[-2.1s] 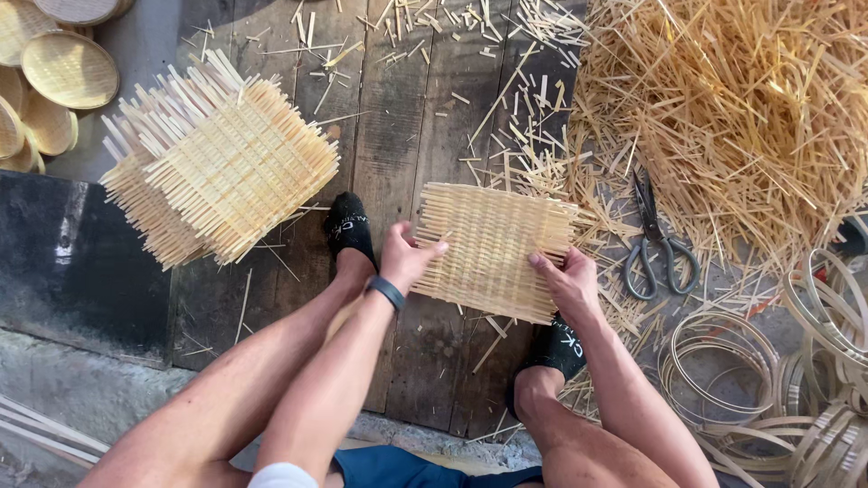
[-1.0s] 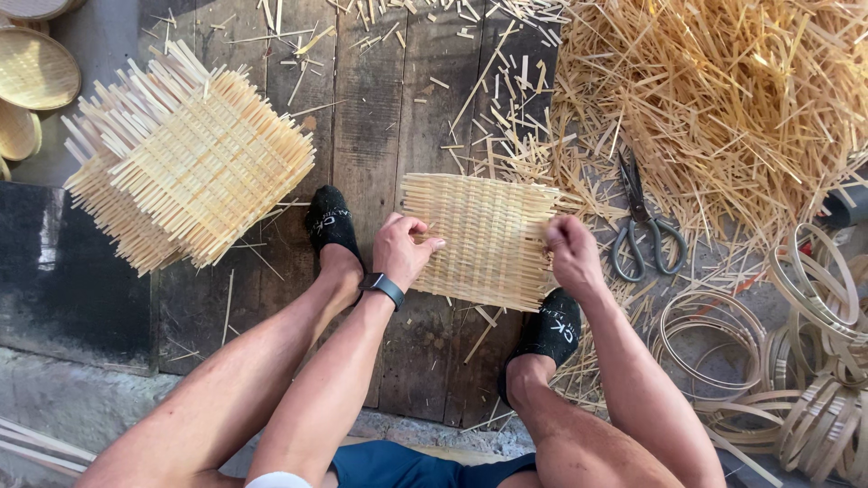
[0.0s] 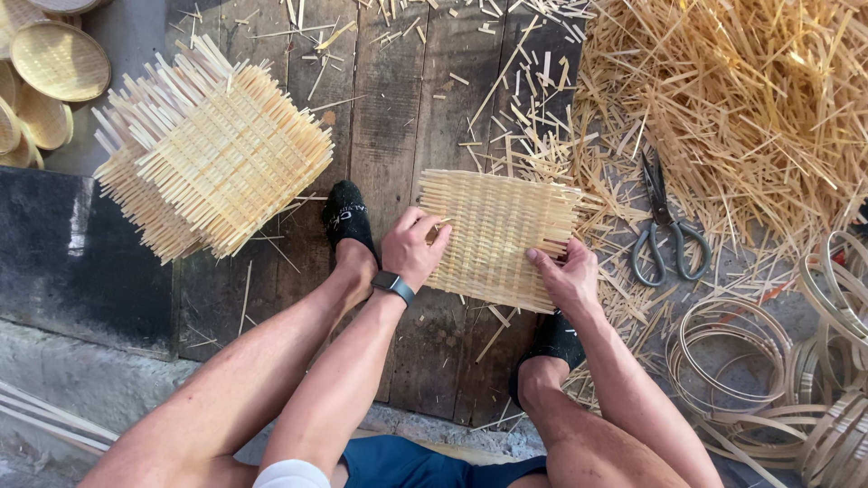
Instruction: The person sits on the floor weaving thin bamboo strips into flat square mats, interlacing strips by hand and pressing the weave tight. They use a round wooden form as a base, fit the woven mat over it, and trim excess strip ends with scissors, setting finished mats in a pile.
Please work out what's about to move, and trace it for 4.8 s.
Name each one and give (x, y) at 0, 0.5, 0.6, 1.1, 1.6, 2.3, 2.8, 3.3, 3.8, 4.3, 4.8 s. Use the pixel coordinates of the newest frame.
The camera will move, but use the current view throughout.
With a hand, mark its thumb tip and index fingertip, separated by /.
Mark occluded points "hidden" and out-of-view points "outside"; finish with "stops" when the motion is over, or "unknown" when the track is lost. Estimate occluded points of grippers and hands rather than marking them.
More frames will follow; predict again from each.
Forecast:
thin bamboo hoop: hidden hidden hidden hidden hidden (723, 355) (729, 349) (563, 330) (538, 348) (493, 218) (489, 286)
left hand: (445, 229)/(437, 225) (419, 223)/(405, 218) (414, 217)/(410, 217) (436, 237)/(429, 230) (435, 239)/(424, 222) (384, 206)/(345, 188) (478, 208)/(471, 191) (541, 238)/(551, 260) (468, 200)/(496, 281) (406, 174)/(435, 190) (475, 216)/(456, 241)
right hand: (530, 251)/(539, 242) (529, 252)/(537, 243) (529, 251)/(535, 241) (530, 246)/(539, 240) (527, 247)/(539, 239) (680, 367)/(694, 363) (665, 369)/(659, 352) (565, 292)/(573, 257) (507, 290)/(487, 276) (597, 190)/(559, 204) (546, 219)/(569, 258)

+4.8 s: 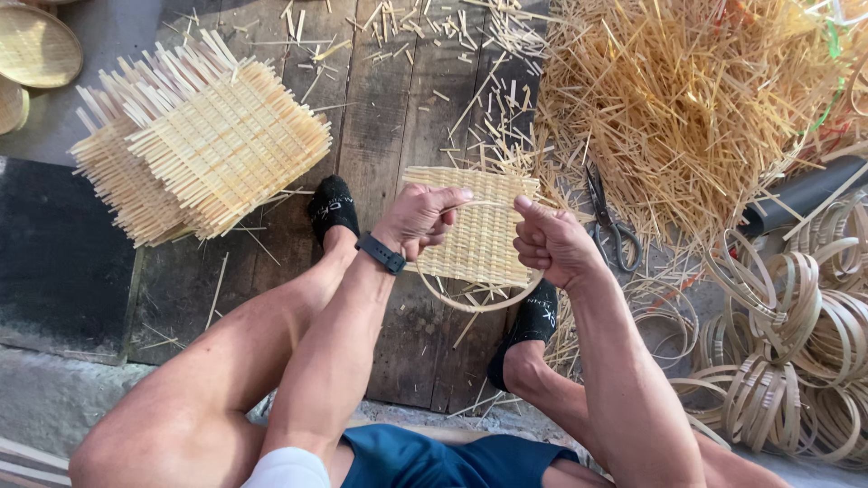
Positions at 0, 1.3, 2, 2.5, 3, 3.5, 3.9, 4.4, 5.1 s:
woven bamboo mat: (473, 228) (473, 228) (473, 228) (473, 228) (479, 218) (468, 222) (470, 227) (487, 221) (489, 219)
thin bamboo hoop: (477, 256) (465, 231) (469, 231) (469, 233) (474, 231) (469, 233) (469, 238) (481, 224) hidden
round wooden form with block handle: hidden hidden hidden hidden hidden hidden hidden (478, 204) (479, 225)
large dark metal scissors: (605, 221) (605, 221) (605, 221) (605, 221) (605, 221) (605, 221) (605, 221) (605, 221) (595, 248)
left hand: (467, 193)/(449, 216) (427, 224)/(420, 217) (430, 230)/(421, 222) (432, 222)/(422, 221) (469, 194)/(475, 186) (471, 186)/(469, 188) (464, 189)/(462, 194) (469, 243)/(478, 229) (491, 251)/(482, 194)
right hand: (525, 197)/(543, 231) (510, 227)/(515, 221) (511, 221)/(516, 220) (513, 224)/(519, 222) (440, 280)/(443, 224) (479, 199)/(479, 186) (481, 188)/(477, 194) (644, 245)/(647, 245) (591, 278)/(603, 267)

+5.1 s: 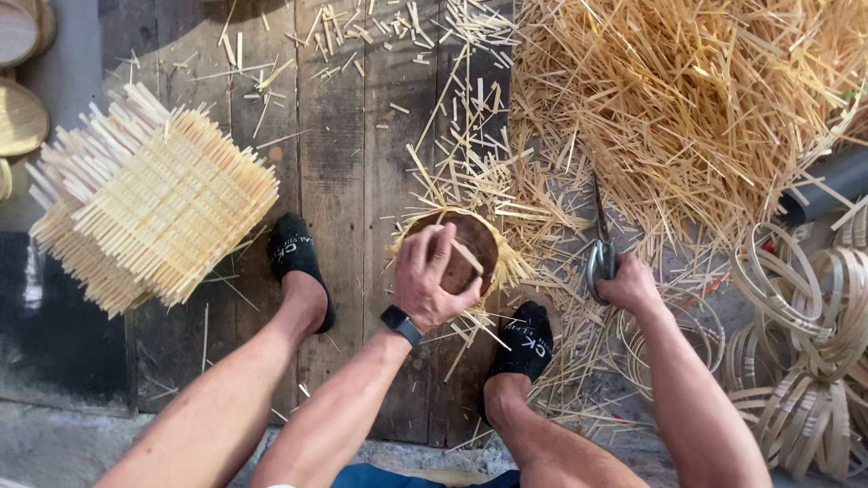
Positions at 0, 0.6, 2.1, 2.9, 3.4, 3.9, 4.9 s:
round wooden form with block handle: (453, 255) (453, 257) (469, 259) (466, 260) (464, 260) (469, 263) (463, 259)
large dark metal scissors: (602, 247) (508, 286) (551, 255) (543, 255) (535, 246) stops
left hand: (471, 279)/(451, 223) (469, 290)/(450, 237) (476, 290)/(466, 226) (454, 292)/(488, 244) (487, 292)/(451, 228) (460, 298)/(476, 235) (472, 282)/(466, 225)
right hand: (598, 283)/(612, 268) (494, 309)/(510, 324) (563, 266)/(585, 249) (562, 266)/(577, 250) (551, 264)/(575, 243) (551, 263)/(569, 238) (558, 257)/(569, 241)

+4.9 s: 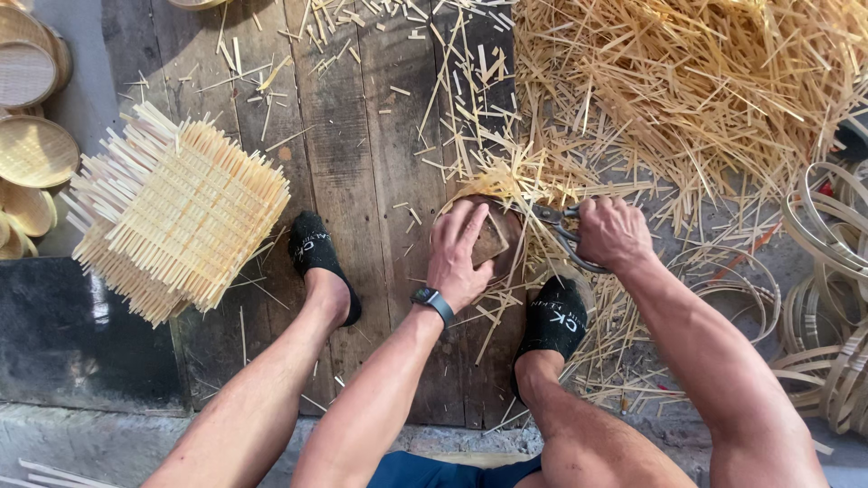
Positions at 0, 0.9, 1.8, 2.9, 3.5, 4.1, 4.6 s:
woven bamboo mat: (481, 239) (479, 237) (477, 238) (501, 247) (499, 246) (484, 229) (474, 247)
thin bamboo hoop: hidden hidden (477, 238) (501, 247) (499, 246) (485, 232) (474, 247)
round wooden form with block handle: (481, 239) (478, 237) (477, 239) (500, 250) (498, 242) (498, 239) (544, 263)
large dark metal scissors: (553, 222) (554, 217) (612, 286) (619, 184) stops
left hand: (494, 262)/(481, 204) (485, 272)/(507, 234) (483, 275)/(511, 247) (487, 199)/(482, 197) (458, 238)/(456, 238) (462, 250)/(463, 241) (451, 213)/(450, 227)
right hand: (584, 225)/(595, 208) (584, 219)/(596, 208) (620, 304)/(643, 300) (535, 235)/(538, 237) (538, 242)/(539, 246) (539, 245)/(540, 239) (567, 255)/(547, 254)

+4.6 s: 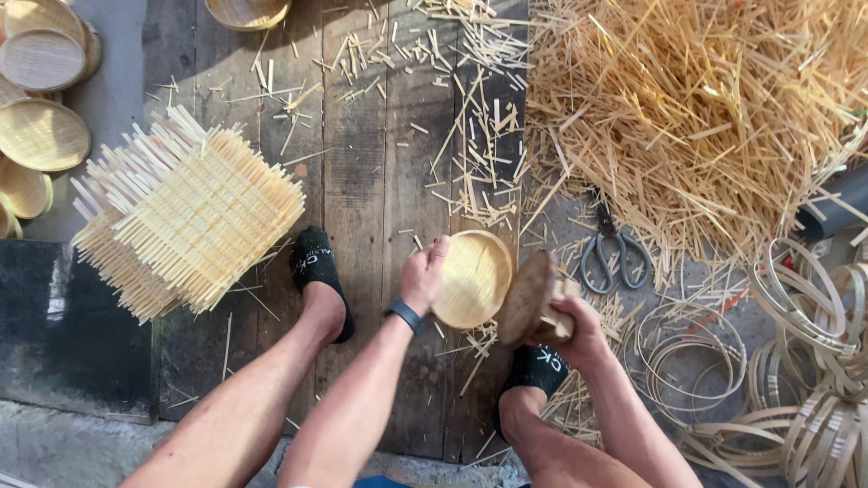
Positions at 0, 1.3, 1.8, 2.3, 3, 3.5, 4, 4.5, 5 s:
woven bamboo mat: (471, 279) outside outside outside hidden hidden hidden hidden hidden
thin bamboo hoop: (471, 279) outside outside outside hidden hidden hidden hidden hidden
round wooden form with block handle: (534, 302) (479, 273) (481, 270) (480, 270) hidden hidden hidden hidden hidden
woven bamboo mat with long protruding strips: (208, 217) (208, 217) (218, 207) (202, 217) (475, 274) (464, 270) (470, 275) stops
thin bamboo hoop: hidden hidden hidden hidden hidden hidden (697, 354) (532, 323) (519, 379)
left hand: (451, 245)/(448, 258) (343, 234)/(324, 200) (258, 250)/(227, 214) (148, 187)/(150, 167) (432, 276)/(411, 252) (423, 271)/(417, 257) (380, 232)/(350, 210) (493, 259)/(508, 259) (453, 238)/(467, 307)
right hand: (557, 296)/(538, 294) (514, 285)/(509, 291) (530, 289)/(520, 298) (543, 285)/(530, 288) (517, 281)/(521, 270) (517, 281)/(525, 269) (660, 367)/(664, 360) (568, 348)/(578, 291) (481, 320)/(480, 312)

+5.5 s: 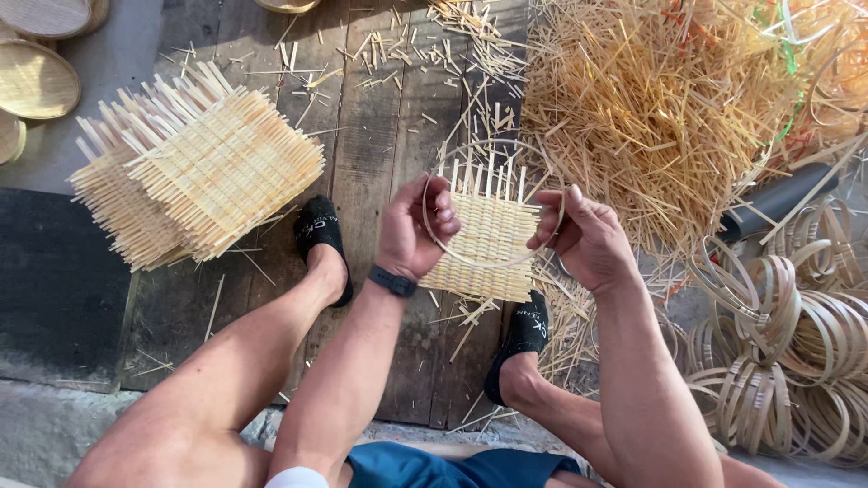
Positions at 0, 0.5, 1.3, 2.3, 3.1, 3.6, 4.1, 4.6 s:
thin bamboo hoop: (494, 202) (481, 266) (469, 249) stops
left hand: (423, 174)/(444, 187) (456, 200)/(444, 218) (431, 237)/(427, 230) (431, 238)/(424, 233) (473, 215)/(475, 213) (471, 216)/(475, 211) (472, 211)/(466, 216) (463, 202)/(450, 195)
right hand: (575, 183)/(541, 197) (533, 219)/(526, 244) (514, 244)/(518, 238) (512, 248)/(514, 245) (442, 300)/(449, 245) (441, 289)/(448, 244) (488, 214)/(489, 215) (472, 193)/(465, 199)

